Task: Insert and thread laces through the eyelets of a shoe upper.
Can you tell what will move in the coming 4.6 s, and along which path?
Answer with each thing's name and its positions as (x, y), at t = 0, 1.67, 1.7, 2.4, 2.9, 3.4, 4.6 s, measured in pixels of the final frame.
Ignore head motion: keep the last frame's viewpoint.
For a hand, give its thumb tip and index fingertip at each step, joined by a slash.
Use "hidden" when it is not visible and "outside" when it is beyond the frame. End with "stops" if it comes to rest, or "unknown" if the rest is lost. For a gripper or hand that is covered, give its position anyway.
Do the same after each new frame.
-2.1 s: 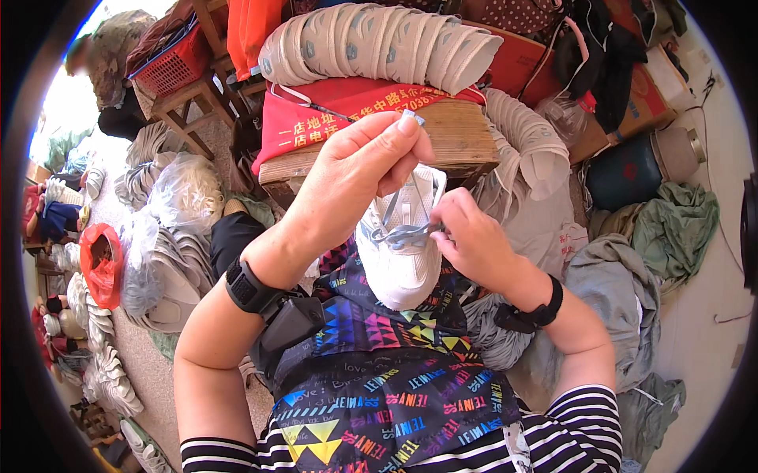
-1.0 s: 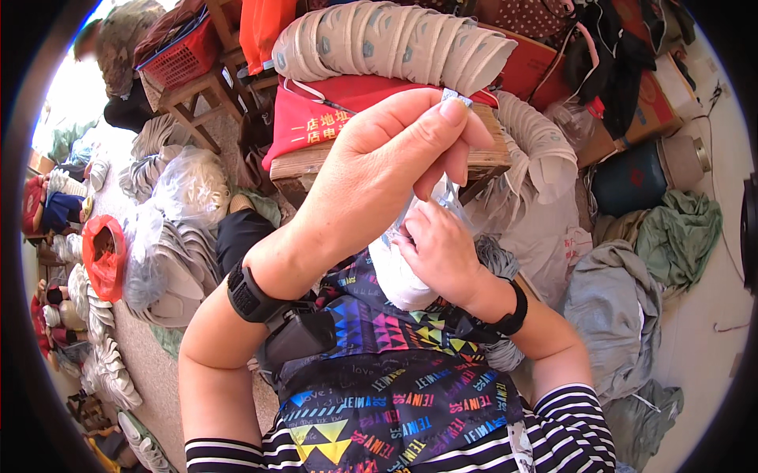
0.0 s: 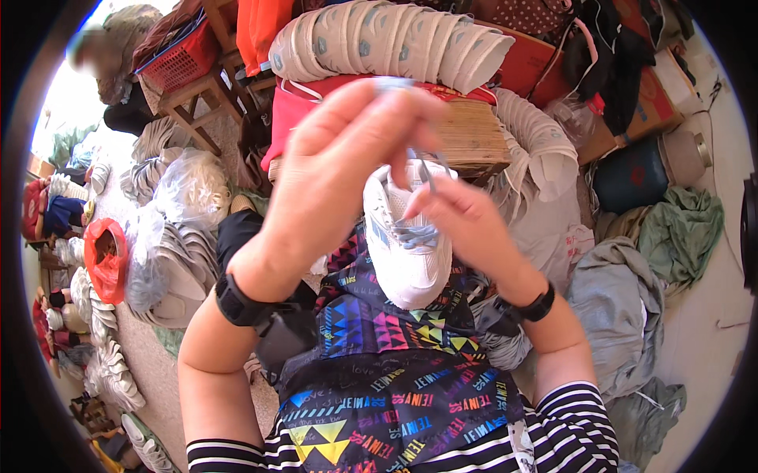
left hand: (391, 96)/(428, 108) (321, 195)/(341, 212) (307, 189)/(329, 205) (168, 166)/(181, 153) (118, 192)/(123, 178) (341, 207)/(349, 204) (335, 199)/(349, 209)
right hand: (422, 202)/(414, 212) (444, 237)/(442, 225) (441, 239)/(441, 226) (557, 149)/(543, 155) (647, 155)/(639, 151) (443, 229)/(438, 217) (471, 204)/(463, 207)

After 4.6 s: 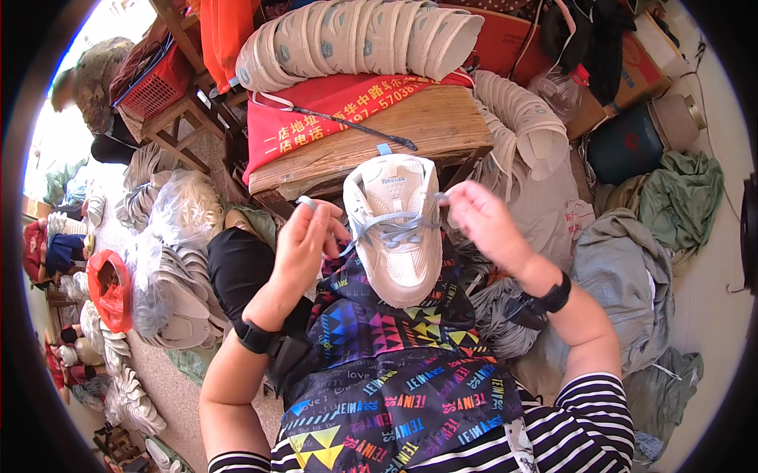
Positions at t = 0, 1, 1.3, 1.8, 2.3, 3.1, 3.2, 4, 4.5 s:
light blue shoelace: (394, 223) (396, 225) (398, 227) (397, 229) (399, 230) (389, 230) (387, 230) (375, 233) (373, 235)
left hand: (318, 204)/(334, 212) (330, 213)/(343, 213) (355, 223)/(364, 231) (362, 235)/(365, 247) (368, 229)/(369, 207) (351, 185)/(358, 202) (339, 176)/(349, 196) (334, 225)/(344, 234) (343, 233)/(351, 239)
right hand: (457, 193)/(450, 197) (445, 209)/(442, 214) (433, 212)/(439, 218) (438, 222)/(437, 217) (434, 208)/(427, 195) (415, 214)/(419, 207) (419, 214)/(422, 206) (409, 208)/(402, 190) (402, 206)/(395, 189)

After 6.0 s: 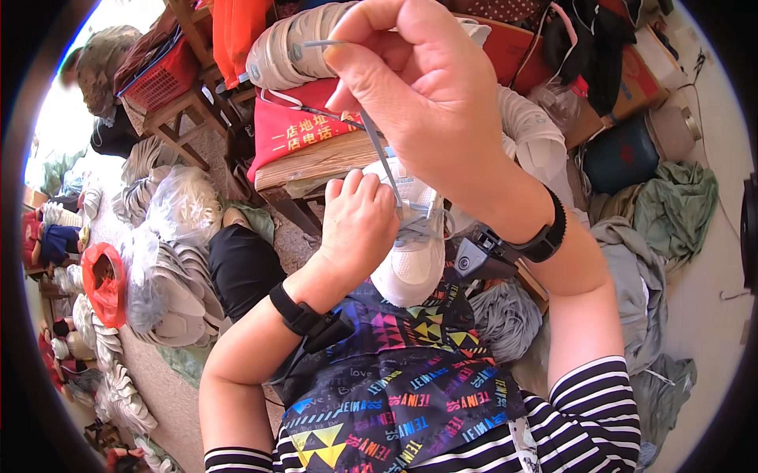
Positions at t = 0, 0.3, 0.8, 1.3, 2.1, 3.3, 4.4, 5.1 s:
left hand: (388, 209)/(386, 205) (388, 212)/(387, 207) (386, 211)/(387, 205) (398, 209)/(396, 204) (368, 248)/(363, 239) (298, 193)/(297, 189) (390, 224)/(373, 224) (380, 219)/(380, 202)
right hand: (339, 54)/(355, 44) (413, 156)/(418, 137) (423, 204)/(423, 184) (430, 206)/(432, 192) (475, 174)/(480, 167) (426, 207)/(432, 199) (587, 162)/(588, 150) (470, 218)/(476, 206)

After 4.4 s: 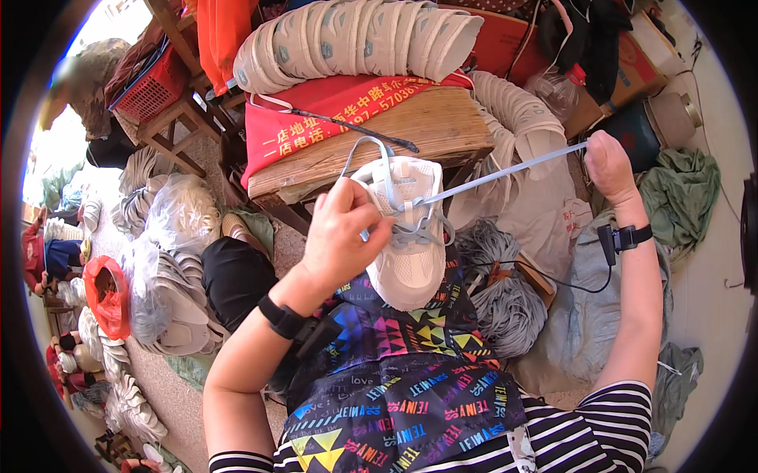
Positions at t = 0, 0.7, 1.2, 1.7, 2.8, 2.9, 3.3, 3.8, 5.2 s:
left hand: (388, 226)/(370, 227) (377, 222)/(376, 205) (345, 197)/(346, 189) (240, 196)/(236, 191) (373, 223)/(375, 210) (366, 228)/(371, 208) (382, 226)/(377, 214) (368, 208)/(369, 204) (372, 230)/(372, 215)
right hand: (588, 154)/(588, 142) (469, 216)/(476, 204) (440, 224)/(443, 225) (432, 223)/(436, 219) (427, 217)/(431, 205) (428, 219)/(430, 206) (420, 219)/(428, 205) (449, 193)/(456, 213) (417, 205)/(429, 199)

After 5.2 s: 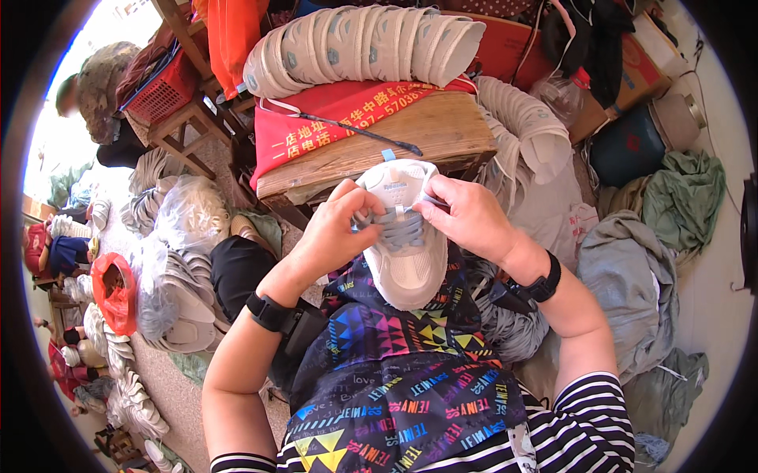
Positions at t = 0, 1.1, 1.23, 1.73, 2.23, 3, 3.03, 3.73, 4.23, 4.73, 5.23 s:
left hand: (376, 231)/(376, 216) (378, 222)/(373, 201) (374, 220)/(371, 205) (376, 219)/(371, 202) (384, 219)/(376, 211) (367, 251)/(373, 243) (362, 249)/(369, 240) (375, 245)/(385, 234) (331, 233)/(343, 214) (335, 200)/(345, 188) (242, 217)/(245, 202)
right hand: (421, 207)/(433, 201) (426, 201)/(422, 182) (426, 212)/(416, 185) (423, 215)/(415, 193) (432, 186)/(426, 173) (425, 211)/(420, 191) (426, 211)/(420, 192) (423, 208)/(421, 194) (433, 222)/(437, 210) (418, 226)/(424, 222) (488, 195)/(488, 194)

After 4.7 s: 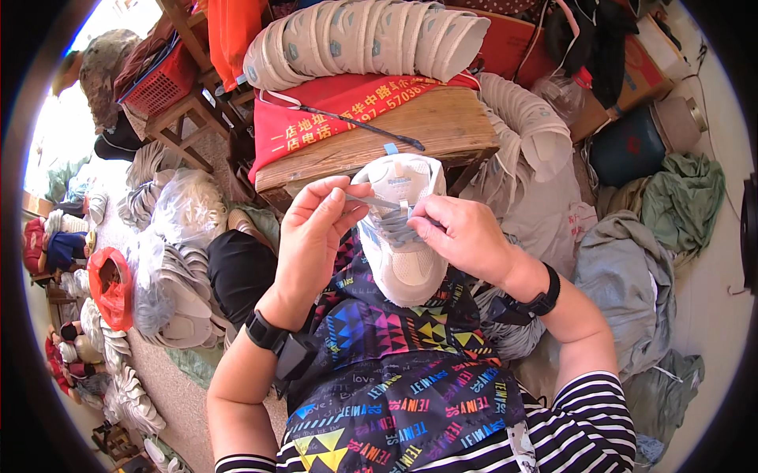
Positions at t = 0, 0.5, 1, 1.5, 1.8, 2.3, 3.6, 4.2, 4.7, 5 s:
left hand: (335, 194)/(345, 182) (239, 211)/(243, 195) (157, 232)/(157, 217) (319, 203)/(326, 189) (349, 221)/(356, 214) (348, 227)/(359, 218) (376, 218)/(373, 233) (377, 215)/(373, 203) (399, 188)/(400, 191) (345, 118)/(366, 126)
right hand: (419, 222)/(426, 218) (490, 192)/(489, 191) (602, 163)/(598, 156) (488, 184)/(484, 163) (441, 211)/(440, 215) (447, 209)/(448, 209) (437, 193)/(433, 182) (420, 201)/(427, 202) (400, 161)/(402, 161) (406, 133)/(400, 119)

